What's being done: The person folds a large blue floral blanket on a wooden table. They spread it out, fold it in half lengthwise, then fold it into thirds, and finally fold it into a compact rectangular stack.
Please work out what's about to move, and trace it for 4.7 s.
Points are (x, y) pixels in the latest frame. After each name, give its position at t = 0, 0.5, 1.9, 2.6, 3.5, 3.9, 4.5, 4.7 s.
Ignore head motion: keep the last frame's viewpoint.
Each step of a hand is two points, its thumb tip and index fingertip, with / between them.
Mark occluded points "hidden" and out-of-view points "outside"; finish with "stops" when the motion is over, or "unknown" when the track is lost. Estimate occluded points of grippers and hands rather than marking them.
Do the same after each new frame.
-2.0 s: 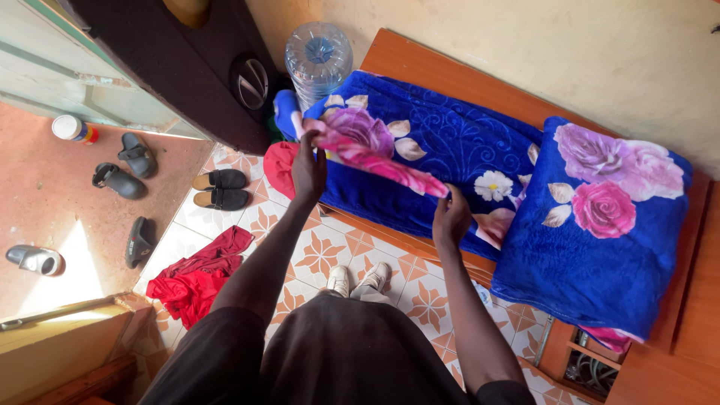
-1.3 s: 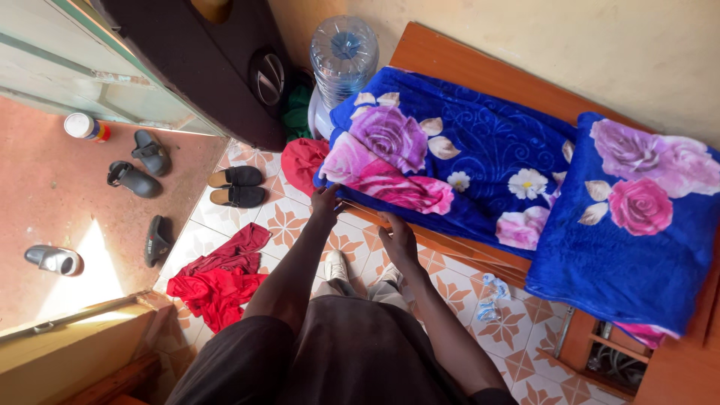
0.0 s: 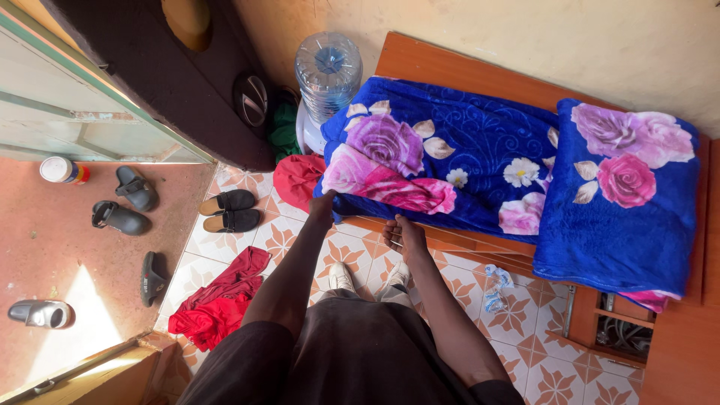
left hand: (334, 187)/(331, 196) (316, 209)/(323, 217) (327, 209)/(329, 210) (388, 165)/(388, 158) (389, 63)/(390, 61) (410, 82)/(407, 57) (415, 130)/(409, 98) (458, 163)/(461, 131)
right hand: (398, 216)/(391, 224) (401, 218)/(395, 227) (437, 223)/(431, 229) (396, 233)/(394, 244) (410, 206)/(418, 202) (409, 201)/(415, 201) (420, 202)/(421, 200) (490, 206)/(490, 208)

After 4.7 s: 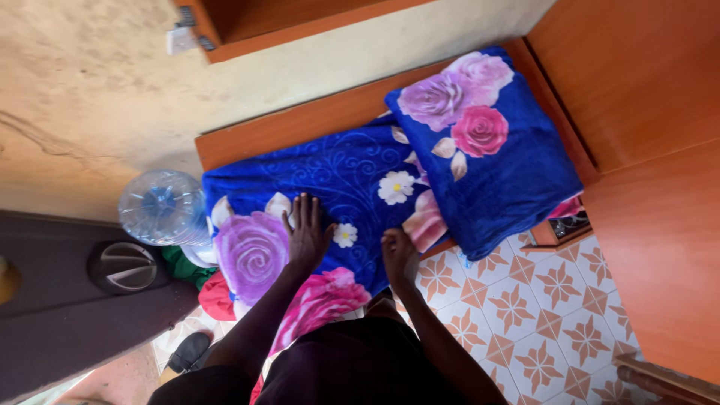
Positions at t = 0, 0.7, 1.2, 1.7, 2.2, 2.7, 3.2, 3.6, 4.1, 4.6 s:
blue floral blanket: (391, 200) (388, 186) (391, 184) (389, 180) (396, 176) (399, 180) (392, 178) (396, 170) (402, 177) (405, 184)
left hand: (333, 226)/(313, 200) (421, 224)/(426, 198) (395, 151)/(392, 138) (385, 136)/(376, 131) (381, 100)/(375, 98) (419, 139)/(403, 111) (461, 176)/(457, 150) (515, 93)/(471, 79) (479, 90)/(467, 100) (421, 101)/(419, 98)
right hand: (387, 239)/(389, 239) (431, 241)/(429, 252) (436, 206)/(440, 212) (432, 205)/(442, 188) (436, 209)/(444, 190) (511, 171)/(525, 163) (532, 169)/(557, 152) (505, 162)/(527, 135) (492, 189)/(513, 151) (452, 227)/(468, 184)

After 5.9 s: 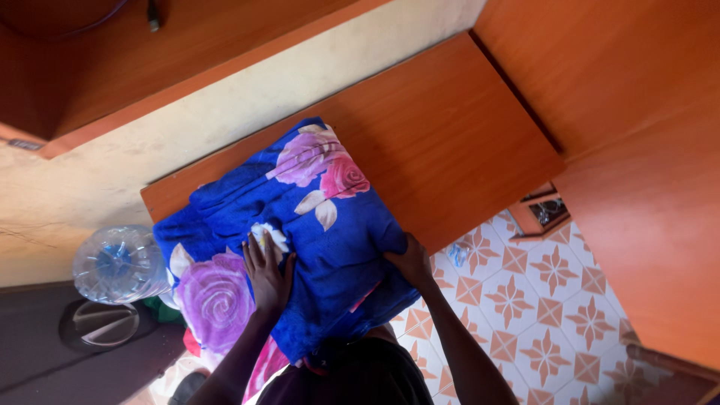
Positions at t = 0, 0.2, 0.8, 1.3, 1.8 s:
blue floral blanket: (292, 247) (327, 224) (361, 172) (356, 182) (381, 154)
left hand: (294, 256)/(264, 232) (342, 215)/(318, 190) (394, 195)/(392, 177) (382, 218)/(380, 201) (444, 87)/(444, 80)
right hand: (385, 254)/(403, 231) (431, 220)/(448, 205) (480, 183)/(495, 181) (483, 204)/(487, 201) (535, 166)/(525, 179)

